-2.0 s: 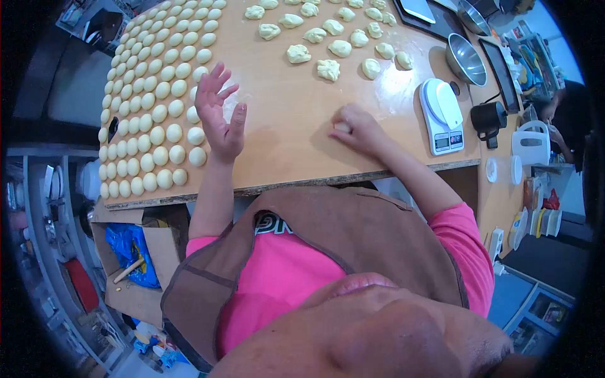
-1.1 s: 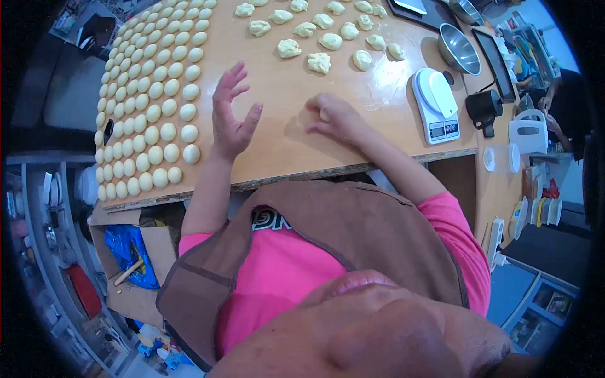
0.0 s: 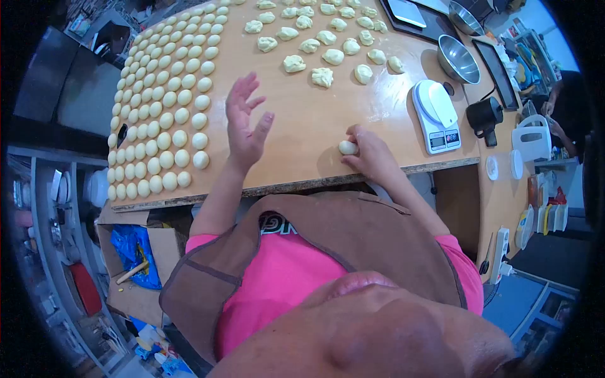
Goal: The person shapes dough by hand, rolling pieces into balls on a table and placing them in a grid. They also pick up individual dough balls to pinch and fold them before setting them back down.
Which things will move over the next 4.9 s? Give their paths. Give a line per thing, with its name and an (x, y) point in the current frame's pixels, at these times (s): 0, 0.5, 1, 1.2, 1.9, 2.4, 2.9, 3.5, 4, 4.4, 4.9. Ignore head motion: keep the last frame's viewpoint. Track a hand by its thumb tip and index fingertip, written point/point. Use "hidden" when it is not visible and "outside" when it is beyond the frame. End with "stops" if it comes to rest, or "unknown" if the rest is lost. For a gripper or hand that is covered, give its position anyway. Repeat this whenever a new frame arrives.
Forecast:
smooth pale dough ball: (348, 147) (312, 109) (319, 102) (308, 91) (310, 81) (319, 82) (320, 87) (251, 45) (234, 9) (238, 5) (238, 5)
left hand: (270, 110)/(240, 75) (286, 108)/(312, 100) (305, 105)/(309, 85) (297, 96)/(303, 77) (297, 84)/(307, 74) (313, 89)/(312, 68) (315, 96)/(314, 74) (246, 44)/(246, 35) (234, 7)/outside (237, 8)/outside (273, 19)/(269, 10)
right hand: (344, 157)/(351, 131) (318, 120)/(319, 103) (334, 102)/(324, 96) (327, 94)/(320, 90) (327, 85)/(320, 81) (330, 90)/(328, 82) (328, 91)/(328, 75) (327, 70)/(321, 81) (323, 142)/(303, 117) (319, 136)/(302, 115) (317, 139)/(304, 118)

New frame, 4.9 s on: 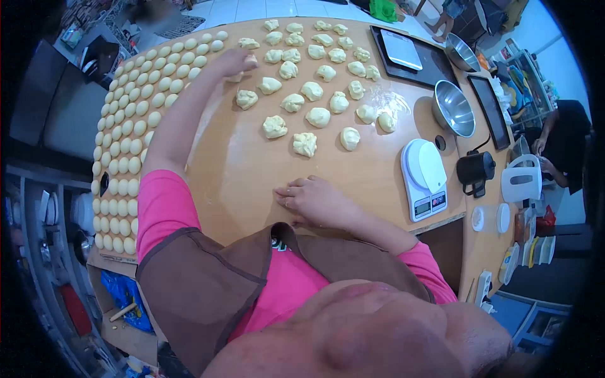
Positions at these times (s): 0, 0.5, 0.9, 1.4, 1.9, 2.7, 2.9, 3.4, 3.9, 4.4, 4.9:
pale dough piece: (249, 60) (258, 36) (316, 168) (310, 195) (307, 213) (305, 208) (304, 210) (303, 214) (301, 216) (298, 218) (296, 220)
left hand: (254, 66)/(251, 53) (251, 26)/(252, 22) (301, 142)/(317, 137) (296, 188)/(307, 171) (165, 163)/(149, 139) (170, 168)/(146, 147) (171, 171)/(144, 152) (182, 168)/(155, 147) (190, 168)/(161, 148) (188, 166)/(159, 145) (194, 166)/(164, 144)
right hand: (296, 220)/(283, 197) (294, 214)/(284, 193) (303, 203)/(324, 159) (287, 210)/(282, 183) (298, 212)/(283, 182) (300, 202)/(296, 193) (283, 263)/(270, 244) (305, 223)/(305, 216) (269, 210)/(269, 205) (279, 234)/(270, 221) (348, 197)/(341, 170)

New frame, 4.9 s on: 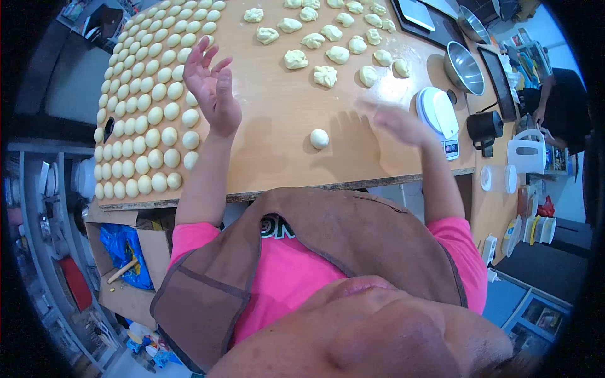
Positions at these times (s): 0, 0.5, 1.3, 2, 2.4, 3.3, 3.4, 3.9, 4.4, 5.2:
pale dough piece: (320, 139) (320, 139) hidden hidden hidden (329, 132) (330, 132) (332, 134) (334, 135) (326, 131)
left hand: (225, 66)/(196, 45) (230, 68)/(204, 44) (225, 70)/(197, 48) (244, 76)/(211, 49) (243, 76)/(213, 49) (241, 74)/(211, 48) (253, 76)/(224, 47) (261, 81)/(236, 50) (271, 80)/(251, 47) (276, 83)/(256, 49)
right hand: (371, 122)/(362, 99) (388, 41)/(390, 33) (316, 138)/(307, 125) (289, 140)/(286, 129) (289, 153)/(295, 141) (315, 139)/(319, 132) (300, 126)/(305, 119) (306, 153)/(311, 142) (320, 139)/(328, 129) (314, 142)/(317, 122)

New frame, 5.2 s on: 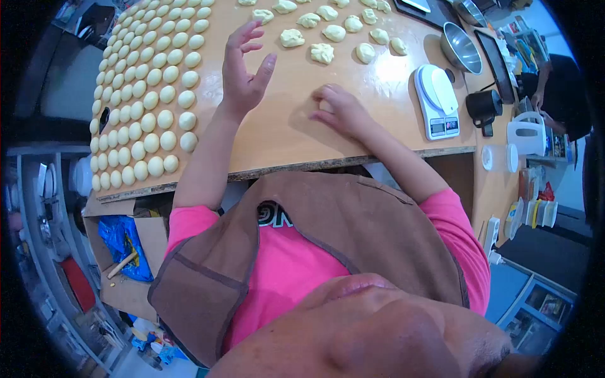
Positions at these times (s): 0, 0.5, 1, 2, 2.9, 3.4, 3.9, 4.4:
pale dough piece: (325, 106) (321, 121) (334, 121) (343, 126) (326, 107) (332, 98) (318, 98) (326, 107)
left hand: (274, 54)/(253, 21) (273, 55)/(253, 22) (260, 46)/(236, 17) (304, 74)/(299, 45) (315, 105)/(319, 79) (312, 96)/(318, 73) (306, 96)/(310, 76) (322, 120)/(320, 72)
right hand: (313, 116)/(316, 96) (309, 134)/(312, 112) (327, 134)/(329, 113) (340, 140)/(347, 107) (345, 114)/(338, 108) (350, 105)/(352, 97) (344, 102)/(335, 95) (345, 111)/(338, 108)

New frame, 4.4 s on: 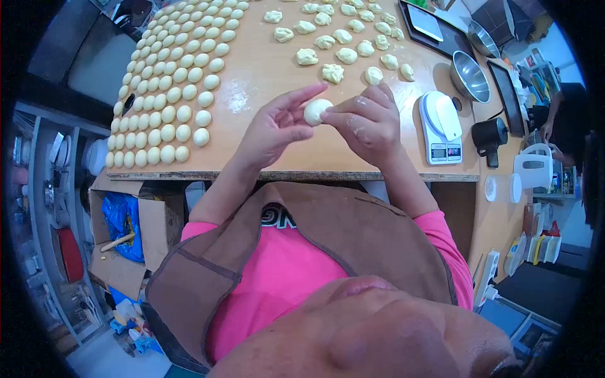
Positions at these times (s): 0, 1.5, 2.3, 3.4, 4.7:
pale dough piece: (318, 112) (314, 101) (306, 95) (262, 23) hidden
left hand: (312, 121)/(317, 82) (298, 99)/(318, 86) (302, 106)/(304, 74) (264, 24)/(258, 7) outside
right hand: (335, 118)/(327, 113) (331, 108)/(324, 105) (324, 106)/(324, 101) (318, 83)/(321, 76) (317, 89)/(317, 74)

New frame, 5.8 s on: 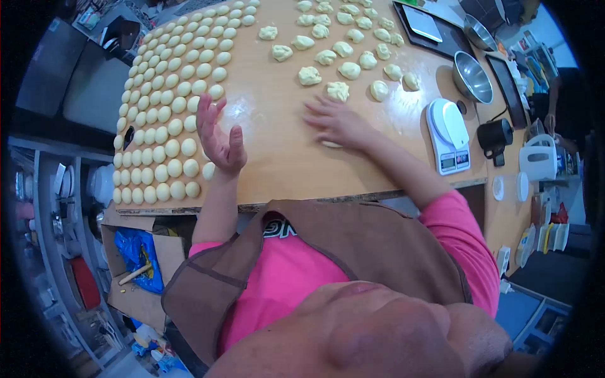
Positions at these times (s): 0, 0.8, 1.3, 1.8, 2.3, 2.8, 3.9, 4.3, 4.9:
left hand: (232, 123)/(209, 101) (238, 123)/(213, 100) (234, 121)/(209, 98) (235, 123)/(209, 100) (238, 121)/(215, 95) (239, 121)/(215, 97) (242, 117)/(218, 93) (238, 118)/(214, 93) (248, 118)/(227, 94)
right hand: (321, 145)/(310, 121) (311, 144)/(309, 125) (351, 121)/(357, 83) (366, 153)/(372, 123) (324, 152)/(307, 130) (300, 156)/(293, 144) (307, 157)/(302, 150) (317, 159)/(318, 147) (308, 158)/(312, 143)

